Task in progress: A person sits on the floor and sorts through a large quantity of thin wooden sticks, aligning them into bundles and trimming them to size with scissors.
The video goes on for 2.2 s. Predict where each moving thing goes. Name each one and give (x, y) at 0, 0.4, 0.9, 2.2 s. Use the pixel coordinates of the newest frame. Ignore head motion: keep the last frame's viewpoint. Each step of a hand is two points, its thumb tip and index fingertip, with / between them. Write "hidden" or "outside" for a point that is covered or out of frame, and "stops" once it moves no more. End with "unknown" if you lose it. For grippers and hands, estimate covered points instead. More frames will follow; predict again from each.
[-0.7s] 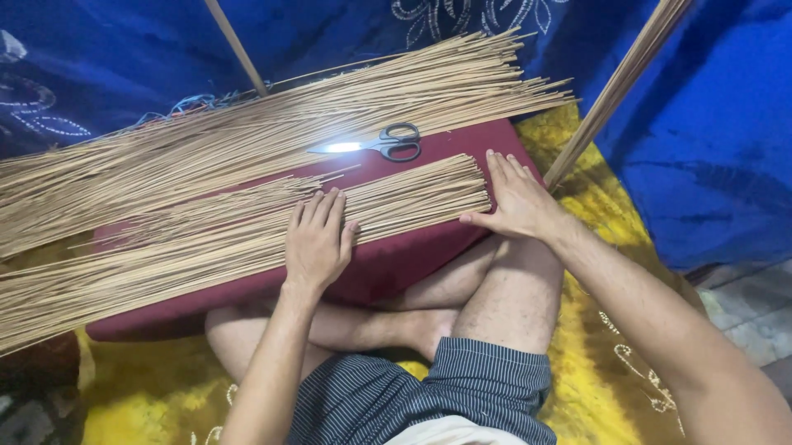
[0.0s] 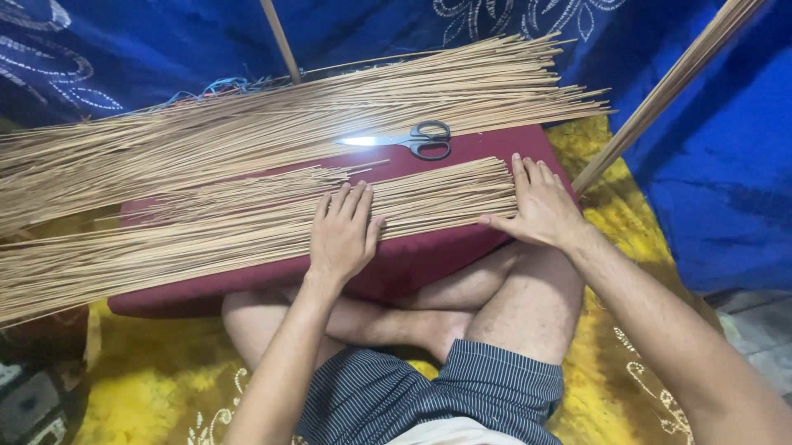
aligned bundle of thin wooden sticks: (266, 235) (276, 233) (287, 225) (282, 229)
right hand: (482, 222)/(516, 157) (502, 233)/(518, 173) (500, 236)/(516, 175) (495, 254)/(517, 176)

